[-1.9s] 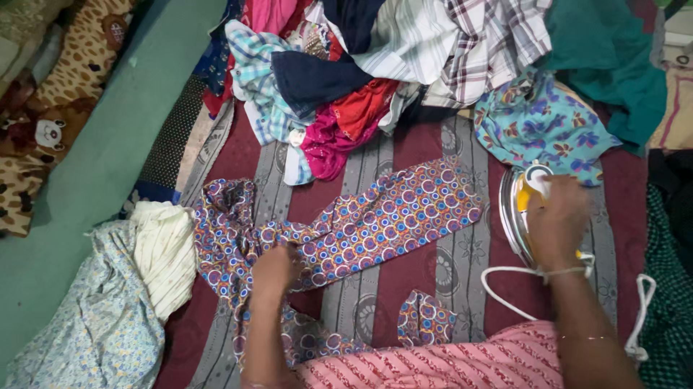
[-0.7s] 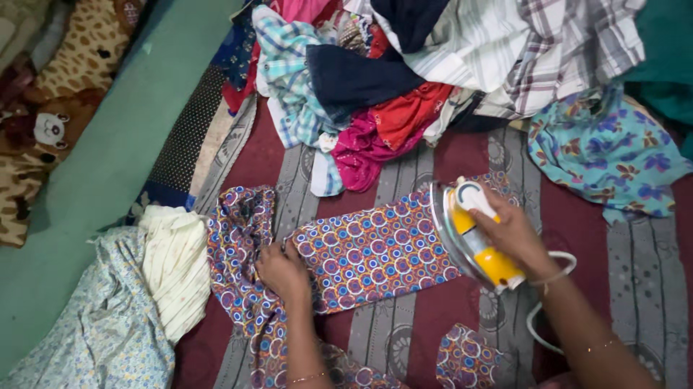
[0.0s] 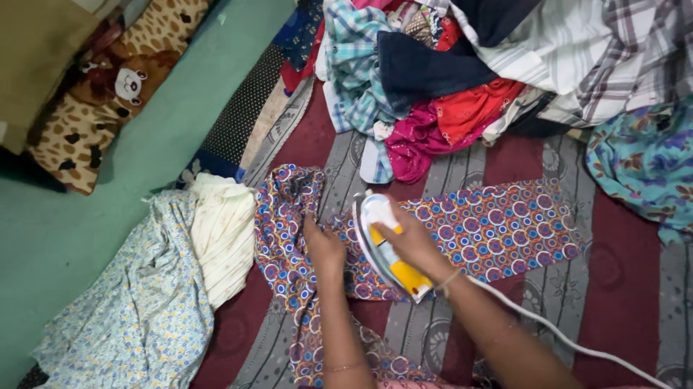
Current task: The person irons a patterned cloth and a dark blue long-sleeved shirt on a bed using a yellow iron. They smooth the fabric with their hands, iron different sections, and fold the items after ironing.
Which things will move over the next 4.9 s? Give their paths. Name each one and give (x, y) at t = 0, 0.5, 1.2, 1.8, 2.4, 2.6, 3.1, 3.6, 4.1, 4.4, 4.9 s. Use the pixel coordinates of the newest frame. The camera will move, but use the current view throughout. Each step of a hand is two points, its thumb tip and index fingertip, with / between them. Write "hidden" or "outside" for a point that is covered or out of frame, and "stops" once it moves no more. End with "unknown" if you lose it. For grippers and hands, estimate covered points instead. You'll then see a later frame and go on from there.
yellow and white iron: (390, 246) (477, 236) (646, 282) (685, 284) stops
purple circle-patterned cloth: (355, 259) (363, 251) (381, 258) (542, 317) outside outside outside (625, 388) (524, 358) (356, 367) outside
left hand: (326, 228)/(308, 211) (354, 235)/(318, 215) (330, 238)/(316, 221) (514, 346)/(564, 273) outside outside/(689, 384) unknown
right hand: (374, 225)/(383, 195) (475, 219)/(492, 192) (661, 283)/(692, 249) (557, 366)/(540, 323) outside outside outside outside outside (397, 380)/(429, 210) unknown

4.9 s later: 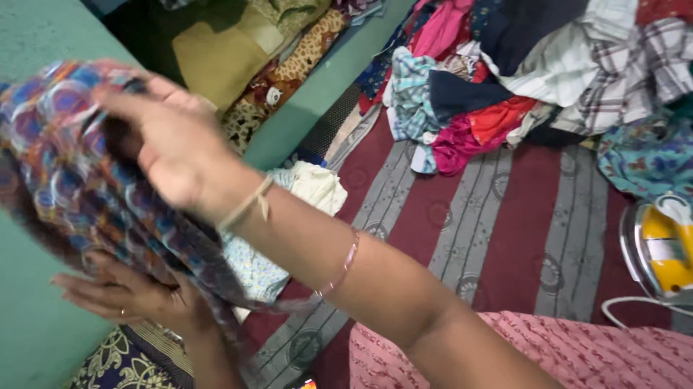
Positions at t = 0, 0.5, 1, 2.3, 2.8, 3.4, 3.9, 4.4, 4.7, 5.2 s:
purple circle-patterned cloth: (103, 184) (232, 249) stops
long navy blue garment: (533, 27) (533, 27) (533, 27) (533, 23) (523, 41) (528, 228) (557, 260) (554, 268) (570, 242) (518, 225)
left hand: (153, 255)/(86, 254) (353, 228)/(328, 217) (467, 276)/(446, 244) (443, 255)/(441, 241) (438, 245)/(429, 240) (487, 273)/(469, 232) (463, 240)/(466, 242) (503, 266)/(499, 256) (494, 273)/(489, 262) (506, 279)/(472, 241)
right hand: (104, 96)/(96, 78) (420, 204)/(419, 198) (578, 88)/(595, 65) (549, 59)/(552, 55) (544, 131)/(527, 130) outside (596, 261)/(589, 238) (557, 259)/(553, 235) (522, 285)/(512, 269) (550, 239)/(543, 216)

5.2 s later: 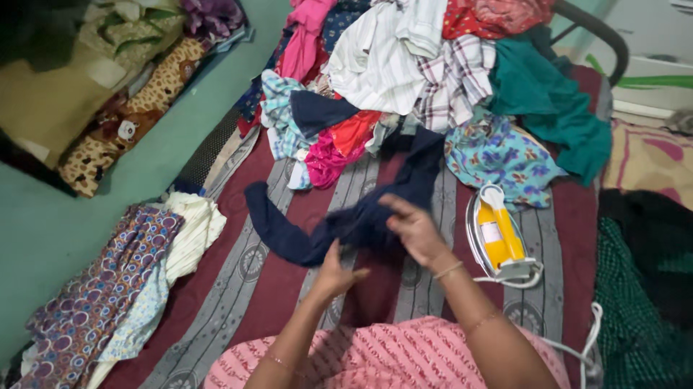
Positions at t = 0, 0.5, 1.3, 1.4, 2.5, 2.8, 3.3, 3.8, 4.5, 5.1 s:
long navy blue garment: (363, 218) (376, 205) (374, 201) (387, 206) (318, 190) (282, 204) (358, 237) (367, 243) (357, 245) (343, 197)
left hand: (368, 267)/(339, 237) (376, 227)/(357, 200) (347, 200)/(342, 147) (387, 213)/(384, 155) (286, 119)/(307, 130) (225, 139)/(241, 135) (335, 267)/(302, 232) (366, 273)/(343, 243) (347, 212)/(343, 207) (281, 186)/(273, 181)
right hand: (392, 227)/(387, 206) (415, 205)/(417, 174) (427, 200)/(421, 186) (421, 196)/(411, 178) (358, 194)/(353, 165) (353, 199)/(355, 179) (391, 192)/(394, 185) (408, 209)/(411, 200) (380, 219)/(392, 162) (421, 105)/(433, 85)

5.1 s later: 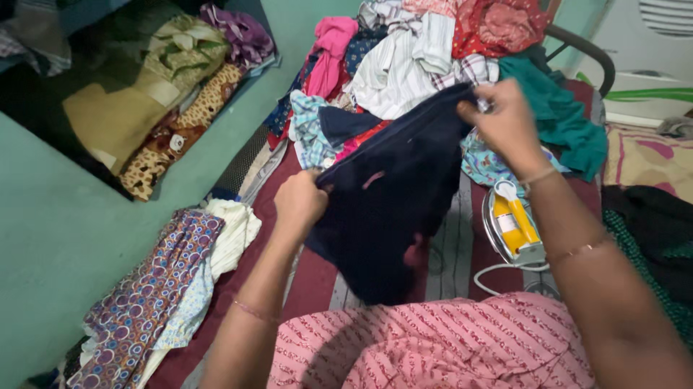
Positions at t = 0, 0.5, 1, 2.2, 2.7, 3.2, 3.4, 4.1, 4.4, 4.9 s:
yellow and white iron: (512, 225) (512, 225) (512, 225) (512, 225) (512, 225) (512, 225) (512, 225) (492, 230) (462, 206) (393, 226)
long navy blue garment: (390, 194) (257, 43) (272, 125) (283, 223) (249, 98) (344, 229) (359, 233) (348, 228) (349, 231) (341, 236)
left hand: (333, 187)/(324, 184) (146, 27)/outside (147, 83)/(146, 87) (337, 259)/(337, 245) (288, 169)/(278, 145) (418, 288)/(417, 277) (441, 300)/(440, 279) (342, 275)/(332, 262) (344, 276)/(336, 271) (363, 298)/(364, 292)

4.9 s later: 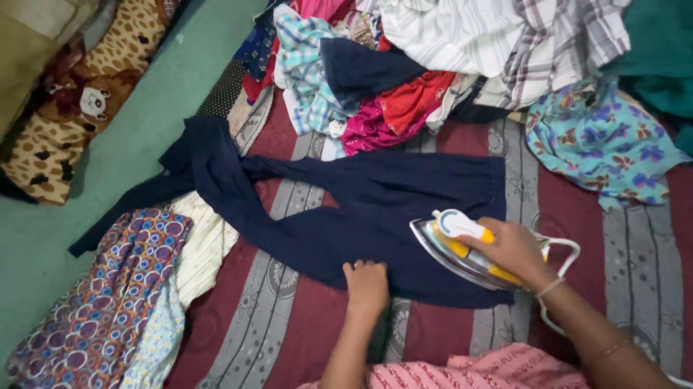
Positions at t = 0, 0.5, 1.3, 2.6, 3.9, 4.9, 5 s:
yellow and white iron: (468, 251) (408, 251) (444, 279) (433, 226) (481, 171) (378, 196) (378, 203)
long navy blue garment: (363, 221) (350, 207) (349, 221) (371, 208) (371, 208) (340, 207) (340, 206)
left hand: (378, 279)/(379, 270) (342, 245)/(334, 234) (331, 249)/(324, 242) (372, 258)/(360, 221) (378, 248)/(339, 210) (338, 236)/(322, 225) (336, 238)/(327, 224)
right hand: (460, 240)/(471, 229) (405, 236)/(417, 223) (435, 242)/(442, 237) (434, 201)/(445, 191) (472, 146)/(476, 128) (365, 178)/(374, 155) (359, 185)/(363, 161)

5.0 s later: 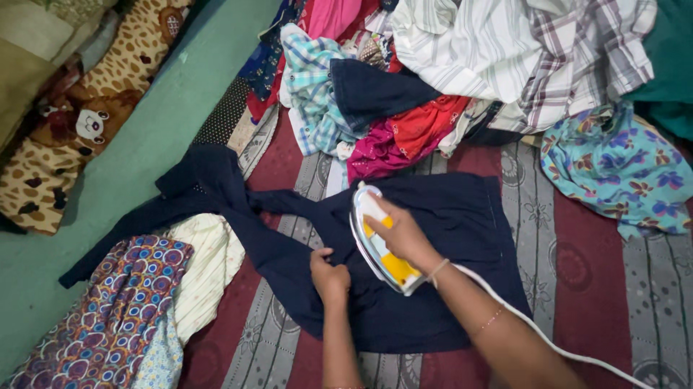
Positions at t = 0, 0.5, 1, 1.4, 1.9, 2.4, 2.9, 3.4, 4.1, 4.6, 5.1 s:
yellow and white iron: (388, 240) (477, 209) (600, 253) (643, 279) (643, 279) (643, 279) (643, 279) (643, 279) (605, 264) (556, 271) (486, 250)
long navy blue garment: (349, 246) (376, 260) (379, 262) (402, 266) (390, 322) outside (482, 332) (439, 284) (440, 295) (417, 290) (388, 291)
left hand: (338, 266)/(328, 251) (337, 270)/(324, 248) (339, 269)/(321, 245) (351, 260)/(341, 235) (441, 282)/(460, 246) (356, 268)/(342, 253) (276, 216)/(258, 147) (380, 314)/(393, 304) (370, 294)/(357, 275) (367, 300)/(360, 276) (347, 291)/(343, 270)
right hand: (365, 216)/(368, 190) (470, 186)/(475, 163) (605, 226)/(617, 201) (505, 204)/(498, 178) (512, 270)/(496, 259) outside (640, 124)/(650, 108) (557, 259)/(537, 246) (601, 235)/(622, 229) (552, 245)/(561, 241) (476, 212)/(480, 220)

